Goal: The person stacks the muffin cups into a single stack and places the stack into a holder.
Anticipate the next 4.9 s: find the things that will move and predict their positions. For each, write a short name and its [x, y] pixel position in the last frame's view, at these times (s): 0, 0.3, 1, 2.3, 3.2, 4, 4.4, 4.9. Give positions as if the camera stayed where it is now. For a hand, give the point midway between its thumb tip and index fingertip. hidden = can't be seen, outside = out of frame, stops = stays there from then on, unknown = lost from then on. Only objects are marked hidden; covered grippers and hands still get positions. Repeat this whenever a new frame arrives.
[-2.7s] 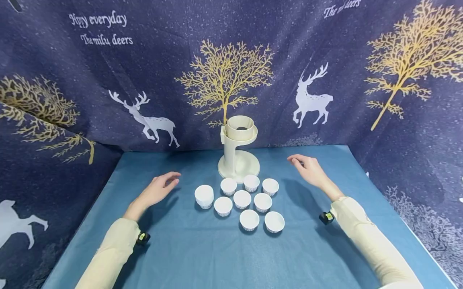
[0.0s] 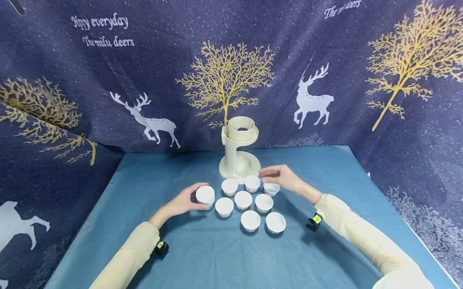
right hand: [260, 176] [255, 177] [245, 176] [231, 180] [227, 186] [226, 189] [224, 188] [220, 182]

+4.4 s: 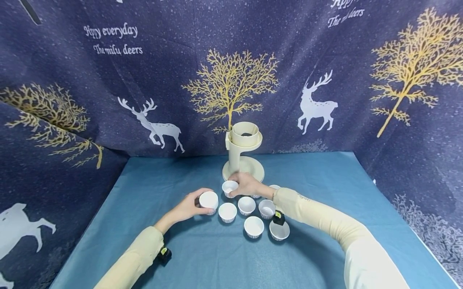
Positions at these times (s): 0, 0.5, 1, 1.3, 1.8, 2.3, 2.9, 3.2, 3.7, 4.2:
white fluted muffin cup: [230, 189] [228, 186] [227, 183] [227, 183] [224, 184] [221, 189] [219, 194] [217, 195] [213, 196] [210, 195]
right hand: [227, 192] [224, 187] [223, 183] [222, 182] [219, 185] [217, 190] [215, 196] [213, 198] [209, 198] [206, 197]

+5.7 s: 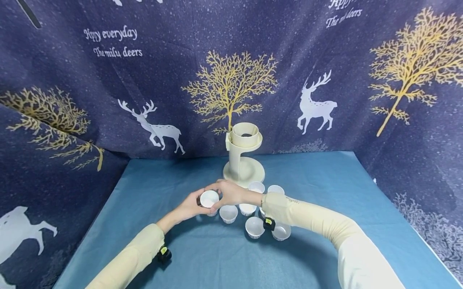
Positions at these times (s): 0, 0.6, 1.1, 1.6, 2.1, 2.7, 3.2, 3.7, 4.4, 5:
right hand: [206, 202] [210, 200] [212, 191] [223, 186] [224, 199] [225, 211] [225, 214] [225, 215] [223, 210] [222, 205]

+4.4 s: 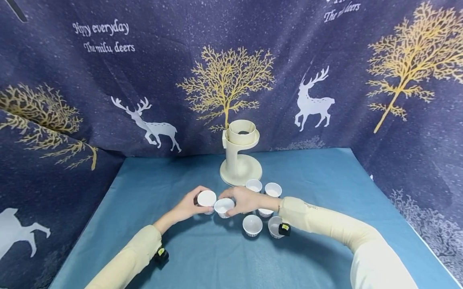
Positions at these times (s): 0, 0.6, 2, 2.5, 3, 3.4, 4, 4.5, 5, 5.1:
white fluted muffin cup: [224, 208] [224, 204] [221, 198] [217, 193] [212, 192] [209, 193] [206, 195] stops
right hand: [220, 209] [219, 204] [216, 198] [212, 194] [208, 193] [206, 194] [202, 196] [203, 200] stops

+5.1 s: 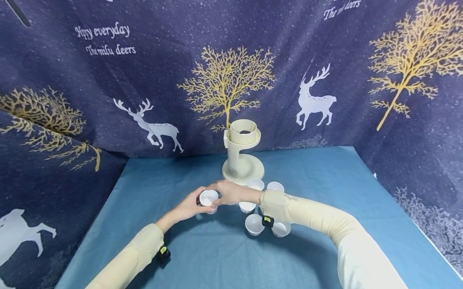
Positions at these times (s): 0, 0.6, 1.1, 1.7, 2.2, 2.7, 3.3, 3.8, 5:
white fluted muffin cup: [247, 206] [247, 206] [247, 206] [247, 206] [247, 206] [247, 205] [246, 204] [243, 199] [240, 197]
right hand: [206, 201] [212, 194] [223, 187] [234, 191] [242, 203] [244, 207] [243, 207] [240, 204] [236, 201]

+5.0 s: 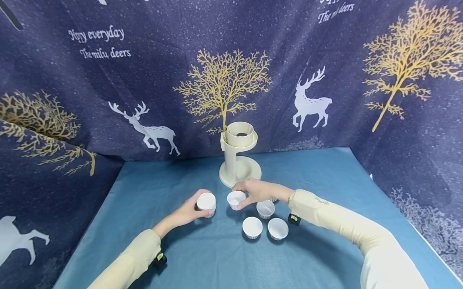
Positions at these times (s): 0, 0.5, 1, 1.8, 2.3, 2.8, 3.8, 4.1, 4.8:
white fluted muffin cup: [237, 200] [233, 199] [230, 198] [225, 199] [223, 198] [218, 197] [210, 198] [208, 197] [205, 200]
right hand: [234, 203] [229, 201] [227, 201] [222, 202] [218, 201] [214, 200] [206, 201] [204, 199] [201, 202]

